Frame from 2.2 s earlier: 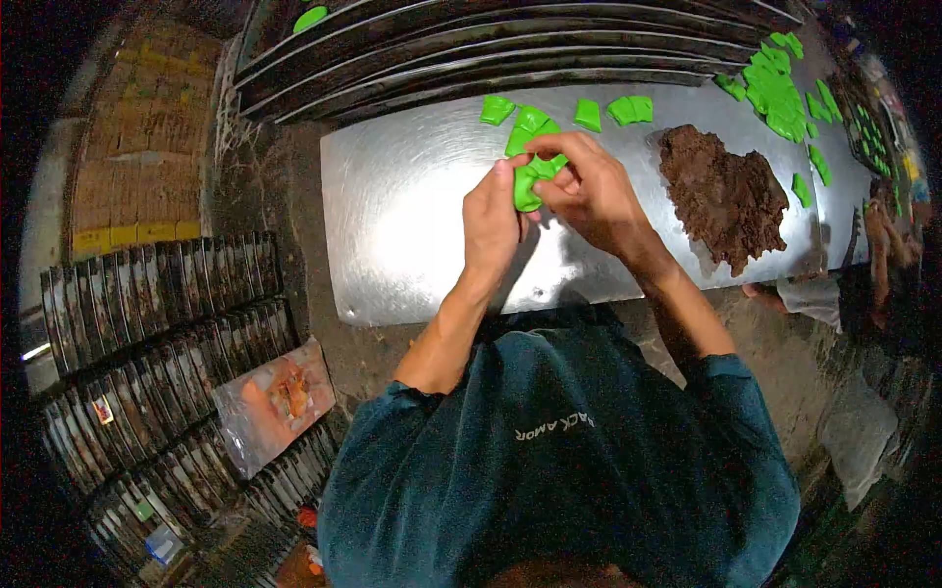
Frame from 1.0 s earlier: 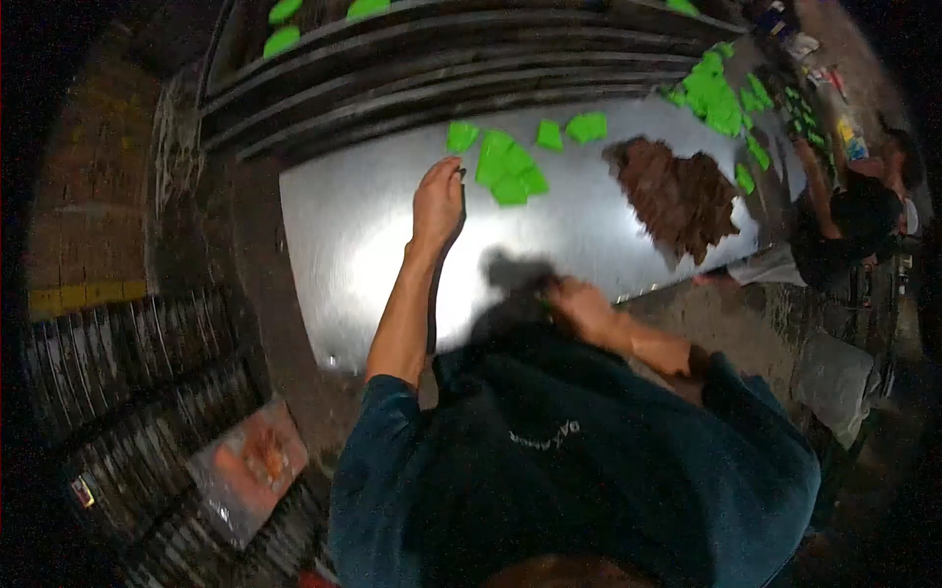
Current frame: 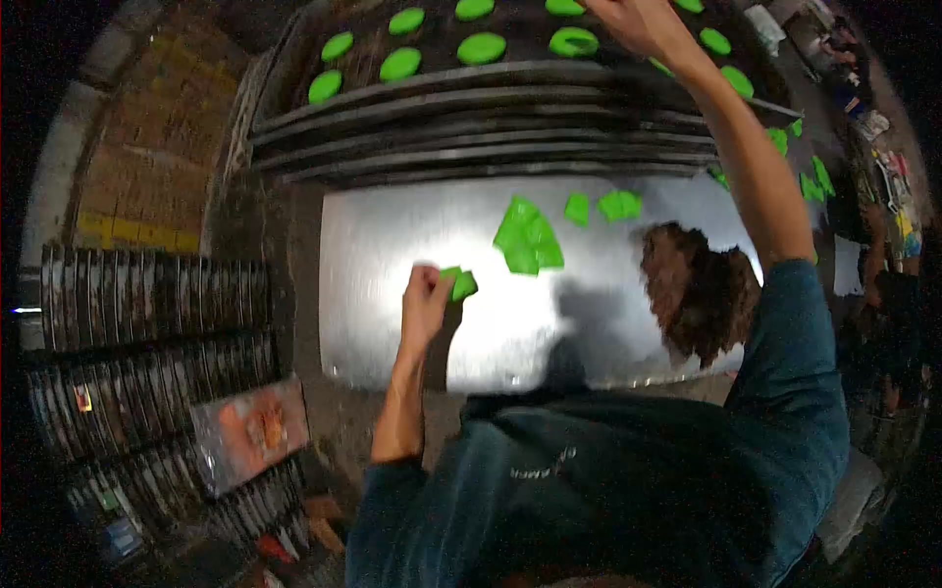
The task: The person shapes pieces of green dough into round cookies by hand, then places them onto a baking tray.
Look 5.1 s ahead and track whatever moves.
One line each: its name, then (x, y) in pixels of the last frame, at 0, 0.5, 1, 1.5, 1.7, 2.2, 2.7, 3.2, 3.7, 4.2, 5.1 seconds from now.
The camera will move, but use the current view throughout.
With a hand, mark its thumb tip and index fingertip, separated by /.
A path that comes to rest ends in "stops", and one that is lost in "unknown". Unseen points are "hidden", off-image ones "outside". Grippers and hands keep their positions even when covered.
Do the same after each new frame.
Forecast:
green dough piece: (459, 284) (527, 307) (509, 305) (551, 285) (558, 275) (490, 296) (491, 322) (490, 304) (545, 363) (554, 224) outside
green dough piece: (508, 238) (508, 238) (508, 238) (508, 238) (508, 238) (508, 238) (508, 238) (508, 238) (508, 238) (508, 238) (418, 338)
lump of brown filling: hidden hidden hidden (665, 248) (568, 271) hidden hidden hidden hidden hidden hidden
left hand: (447, 277)/(439, 271) (517, 287)/(522, 296) (507, 306)/(510, 303) (543, 274)/(550, 271) (550, 264)/(564, 262) (502, 302)/(502, 273) (472, 287)/(507, 302) (475, 275)/(506, 286) (443, 338)/(451, 331) (477, 255)/(467, 246) (422, 339)/(411, 331)
right hand: outside (540, 272)/(537, 283) (648, 273)/(664, 256) (674, 251)/(668, 239) (571, 282)/(576, 264) (509, 325)/(501, 310) (501, 325)/(499, 308) (499, 316)/(495, 298) (542, 375)/(542, 357) (529, 362)/(533, 329) outside

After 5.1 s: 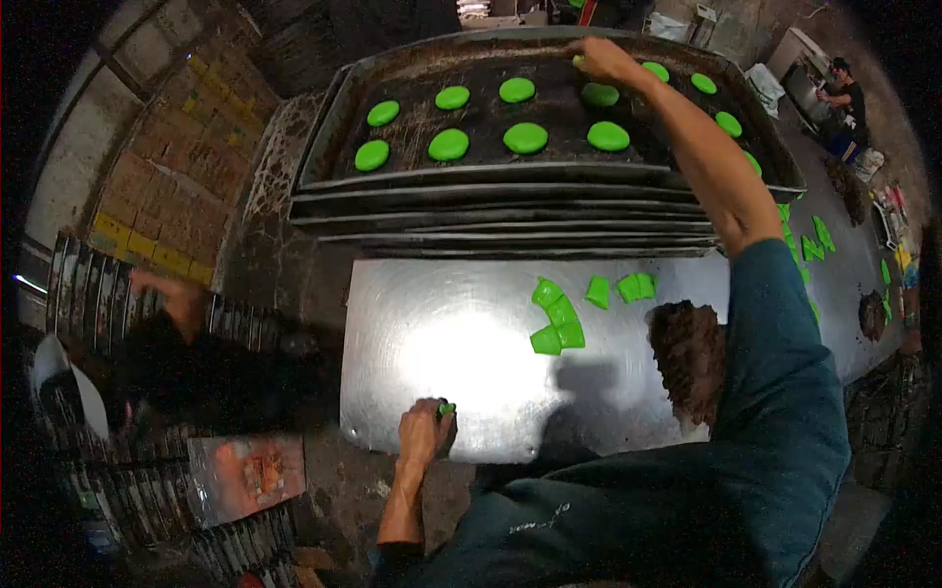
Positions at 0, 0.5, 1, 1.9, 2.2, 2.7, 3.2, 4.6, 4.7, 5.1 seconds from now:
green dough piece: (445, 409) (502, 351) (589, 376) (557, 360) (535, 368) (540, 378) (557, 381) hidden hidden (558, 444)
lump of brown filling: hidden hidden hidden (662, 327) (540, 362) hidden hidden hidden hidden hidden
left hand: (449, 409)/(438, 401) (495, 350)/(497, 334) (566, 362)/(578, 361) (549, 355)/(555, 351) (526, 359)/(539, 355) (540, 388)/(545, 361) (542, 341)/(566, 366) (497, 394)/(504, 383) (566, 391)/(580, 376) (550, 336)/(542, 325)
right hand: (578, 66)/(570, 53) (507, 361)/(515, 337) (588, 385)/(595, 378) (666, 332)/(660, 323) (552, 361)/(551, 340) (549, 403)/(541, 386) (567, 391)/(568, 375) (508, 414)/(517, 384) (514, 416)/(522, 388) (563, 436)/(562, 420)

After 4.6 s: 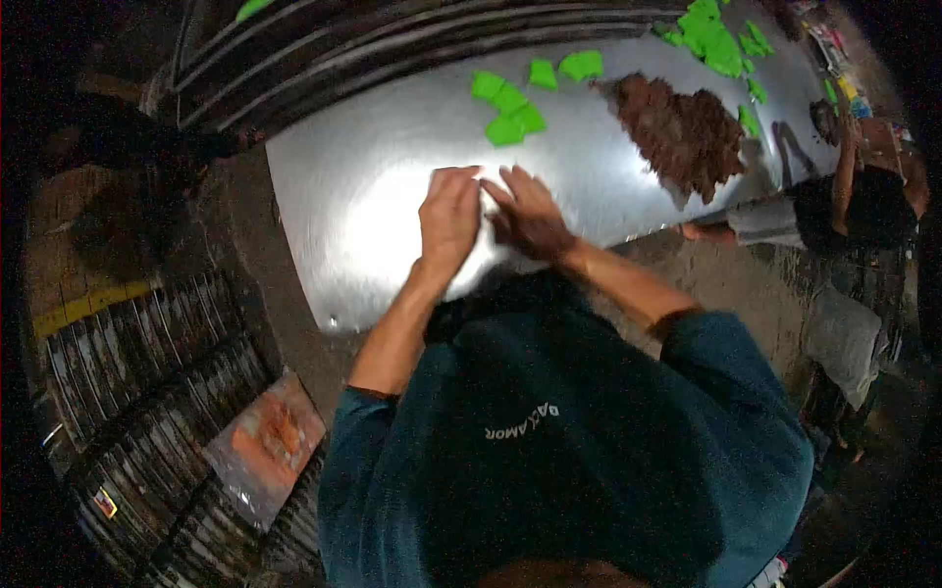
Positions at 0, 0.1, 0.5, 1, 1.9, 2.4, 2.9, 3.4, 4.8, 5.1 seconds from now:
green dough piece: hidden hidden (561, 233) outside outside stops
green dough piece: (505, 131) (505, 131) (511, 130) (428, 199) (428, 117) (503, 162) (502, 141) (493, 143) (435, 159) (417, 179)
lump of brown filling: hidden hidden hidden hidden hidden hidden (650, 73) (500, 134) hidden hidden
left hand: (476, 184)/(480, 168) (557, 153)/(567, 132) (507, 122)/(494, 115) (433, 191)/(418, 187) (389, 106)/(410, 113) (510, 149)/(514, 146) (511, 125)/(512, 122) (478, 135)/(492, 127) (390, 115)/(443, 137) (363, 162)/(415, 169)
right hand: (492, 220)/(489, 183) (498, 222)/(496, 188) (562, 223)/(553, 209) outside (403, 115)/(418, 111) (561, 163)/(555, 148) (651, 72)/(651, 66) (518, 134)/(512, 119) (452, 173)/(444, 146) (418, 178)/(406, 155)

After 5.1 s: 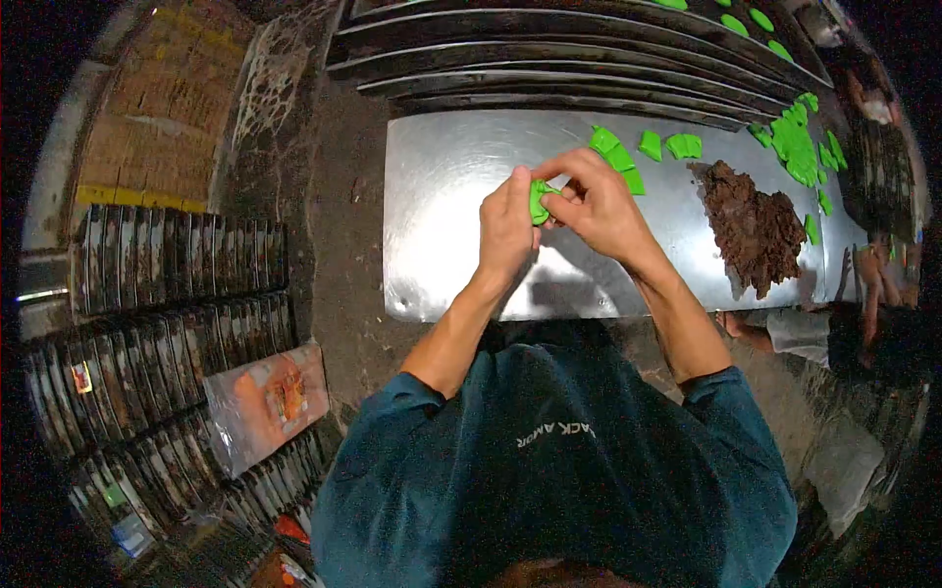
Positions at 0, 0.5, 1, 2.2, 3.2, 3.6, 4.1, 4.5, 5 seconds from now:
green dough piece: (540, 201) (589, 283) hidden hidden outside stops
green dough piece: (633, 182) (633, 182) (633, 182) (457, 190) (600, 211) (596, 188) (602, 187) (656, 190) (670, 189)
lump of brown filling: hidden hidden hidden hidden hidden hidden (606, 183) (659, 189) hidden
left hand: (513, 168)/(549, 191) (527, 260)/(536, 253) (517, 181)/(515, 175) (455, 182)/(454, 179) (603, 209)/(601, 205) (597, 182)/(597, 180) (598, 171)/(609, 175) (654, 178)/(658, 179) (676, 183)/(676, 178)
right hand: (554, 199)/(551, 176) (592, 297)/(587, 287) (561, 262)/(566, 222) outside (687, 174)/(689, 175) (736, 174)/(737, 174) (624, 185)/(623, 173) (714, 206)/(713, 183) (687, 183)/(679, 178)

